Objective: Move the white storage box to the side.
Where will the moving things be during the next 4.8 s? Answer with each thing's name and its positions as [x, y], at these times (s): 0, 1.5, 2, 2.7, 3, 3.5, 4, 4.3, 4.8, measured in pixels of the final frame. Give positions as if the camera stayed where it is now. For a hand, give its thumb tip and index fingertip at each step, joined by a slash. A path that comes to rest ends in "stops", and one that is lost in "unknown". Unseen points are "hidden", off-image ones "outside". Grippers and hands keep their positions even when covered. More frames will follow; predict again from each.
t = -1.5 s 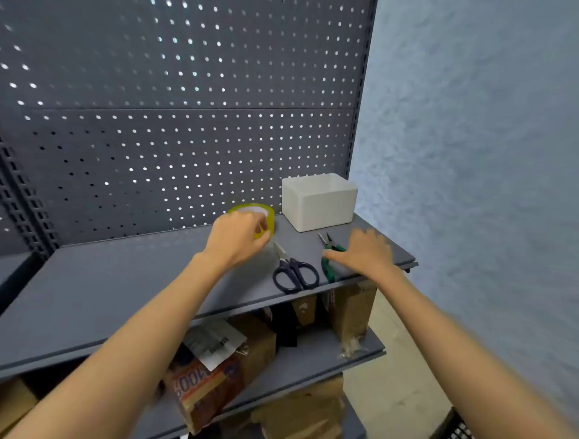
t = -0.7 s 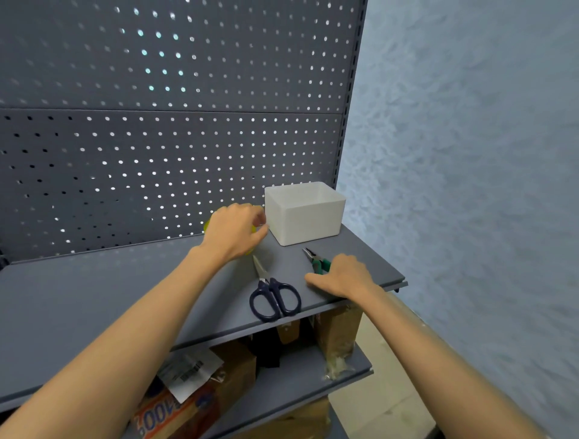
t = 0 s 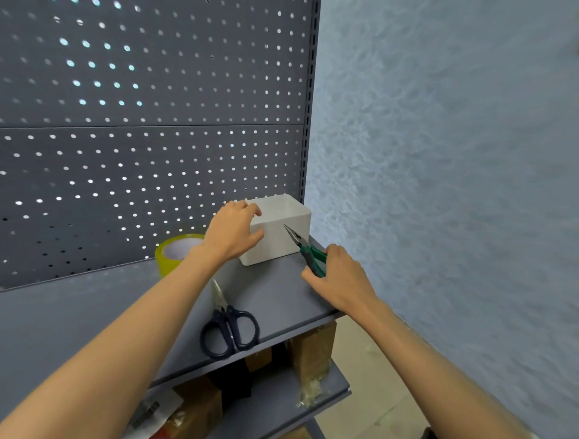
white plastic storage box: [275, 228] [151, 200] outside hidden hidden hidden hidden hidden hidden
green-handled needle-nose pliers: [308, 252] [230, 208] [16, 262] outside hidden hidden outside hidden hidden
left hand: [261, 225]/[257, 211] [142, 221]/[131, 212] outside unknown
right hand: [303, 264]/[323, 263] [223, 230]/[241, 214] [11, 300]/[58, 263] unknown

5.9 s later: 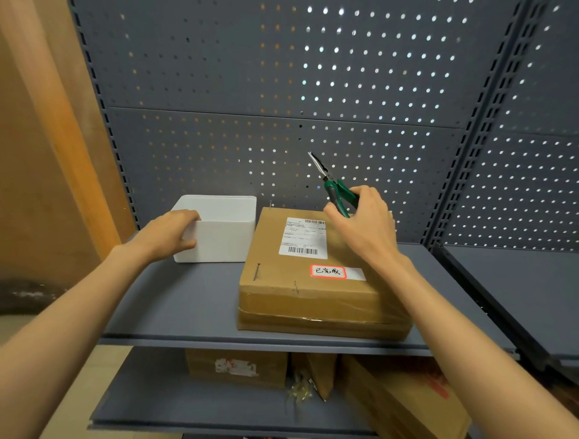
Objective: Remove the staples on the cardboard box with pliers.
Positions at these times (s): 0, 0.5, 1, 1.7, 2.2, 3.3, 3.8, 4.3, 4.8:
green-handled needle-nose pliers: [332, 186] [335, 189] [317, 261] [321, 274] [323, 274] [331, 238] [281, 197] [263, 208] [269, 212]
thin metal staple: [257, 271] [257, 271] [257, 271] [257, 271] [275, 267] [285, 214] [248, 183] [237, 212] hidden
left hand: [194, 238]/[195, 227] [273, 269]/[264, 232] [300, 294]/[271, 240] [302, 291]/[274, 239] stops
right hand: [328, 203]/[344, 199] [334, 206]/[338, 206] [322, 280]/[324, 263] [335, 290]/[318, 270] [338, 289]/[318, 272] [340, 261]/[334, 246] [281, 214]/[298, 207] [263, 217]/[278, 202] [266, 220]/[281, 204]

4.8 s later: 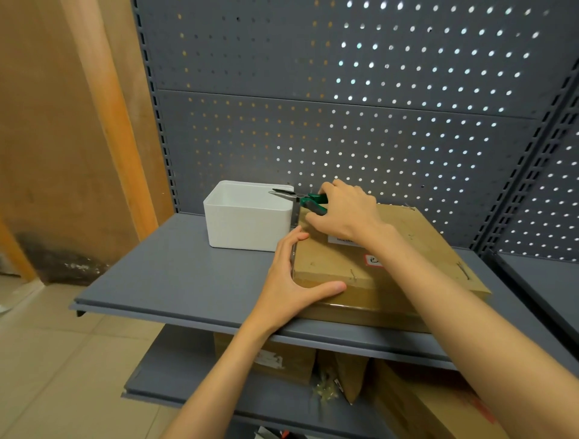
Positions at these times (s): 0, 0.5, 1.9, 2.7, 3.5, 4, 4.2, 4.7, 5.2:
green-handled needle-nose pliers: [308, 201] [378, 236] [391, 321] [383, 325] [383, 333] [385, 331] [393, 319] [389, 304] [335, 211]
small metal staple: [352, 273] [352, 273] [352, 273] [352, 273] [351, 273] [354, 272] [365, 263] [358, 251] [297, 177]
right hand: [305, 210]/[321, 194] [379, 258]/[380, 231] [372, 339]/[406, 299] [363, 380]/[401, 341] [356, 396]/[392, 341] [369, 375]/[392, 332] [376, 360]/[400, 320] [374, 346]/[397, 303] [335, 231]/[344, 207]

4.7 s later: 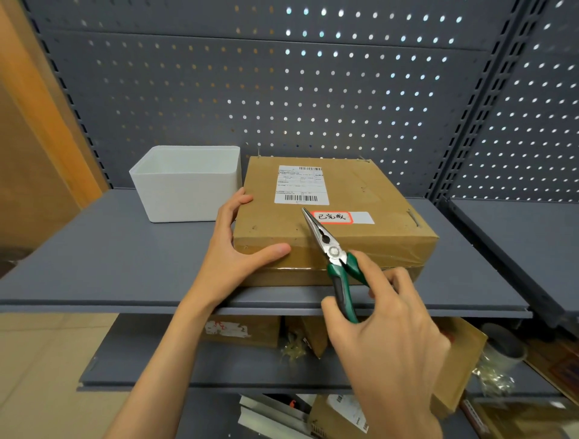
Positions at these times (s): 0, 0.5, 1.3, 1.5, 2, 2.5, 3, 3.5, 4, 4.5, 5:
green-handled needle-nose pliers: [337, 261] [273, 165] [255, 166] [256, 167] [255, 145] [343, 183] [462, 239] [468, 258] [459, 242] [469, 239] [464, 239]
small metal staple: [302, 207] [229, 129] hidden hidden hidden hidden hidden hidden hidden hidden hidden
left hand: [286, 250]/[256, 192] [287, 248]/[256, 194] [286, 249]/[256, 193] [286, 248]/[256, 192] [288, 247]/[258, 193] [289, 241]/[262, 188] [401, 247]/[393, 225] [396, 249]/[388, 228] [402, 254]/[394, 227] stops
right hand: [324, 305]/[346, 258] [275, 188]/[284, 160] [252, 182]/[265, 159] [255, 182]/[268, 160] [253, 165]/[271, 128] [333, 208]/[352, 168] [440, 267]/[472, 232] [455, 282]/[474, 244] [458, 260]/[460, 236] [462, 259]/[473, 224] [460, 256]/[463, 243]

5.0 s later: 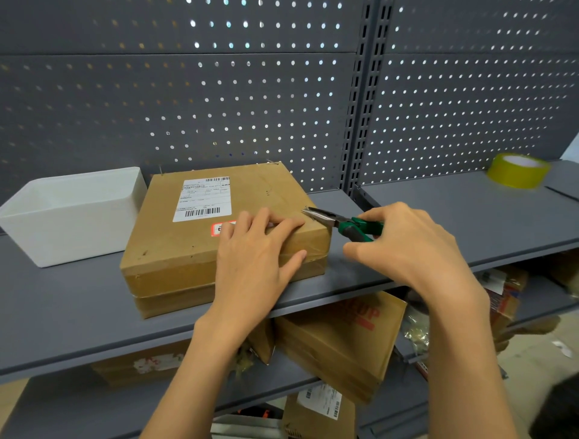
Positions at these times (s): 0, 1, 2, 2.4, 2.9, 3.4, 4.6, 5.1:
green-handled needle-nose pliers: [348, 225] [340, 192] [133, 192] [40, 176] [54, 185] [220, 145] [331, 257] [331, 257]
flat cardboard box with labels: [223, 232] [223, 232] [223, 232] [223, 232] [223, 232] [223, 232] [228, 228] [228, 210]
thin metal staple: [308, 212] [305, 176] [189, 175] [109, 171] hidden hidden hidden hidden
left hand: [302, 249]/[292, 221] [302, 250]/[294, 222] [183, 237]/[175, 232] [169, 242]/[158, 240] [169, 242]/[157, 241] [166, 243]/[158, 235] [126, 229]/[135, 226] [147, 237]/[159, 234]
right hand: [346, 242]/[350, 228] [333, 215]/[336, 209] [221, 209]/[222, 202] [138, 192]/[150, 192] [138, 202]/[147, 182] [281, 170]/[290, 155] [331, 189]/[331, 216] [310, 203]/[311, 202]

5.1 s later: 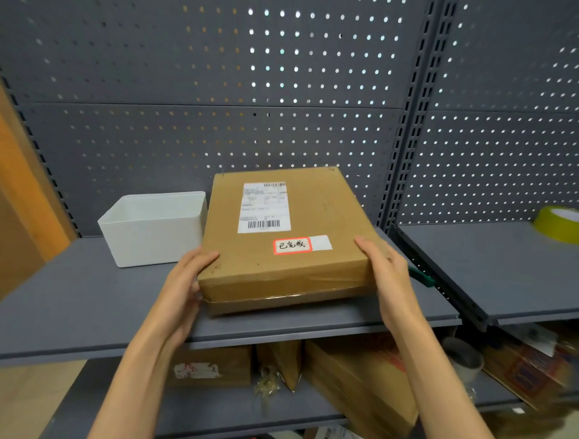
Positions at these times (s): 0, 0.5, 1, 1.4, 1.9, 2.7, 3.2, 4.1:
flat cardboard box with labels: [285, 235] [278, 195] [275, 166] [295, 201] [291, 244] [307, 187] [298, 208] [290, 249]
left hand: [216, 251]/[224, 250] [217, 224]/[219, 207] [267, 225]/[211, 205] [158, 202]/[187, 197] [214, 232]/[219, 228] [265, 229]/[249, 213] [183, 212]/[198, 199] [215, 243]/[227, 244]
right hand: [354, 237]/[354, 236] [387, 204]/[418, 180] [324, 226]/[338, 202] [373, 217]/[357, 207] [357, 245]/[344, 243] [338, 219]/[376, 208] [373, 212]/[361, 211] [352, 227]/[338, 233]

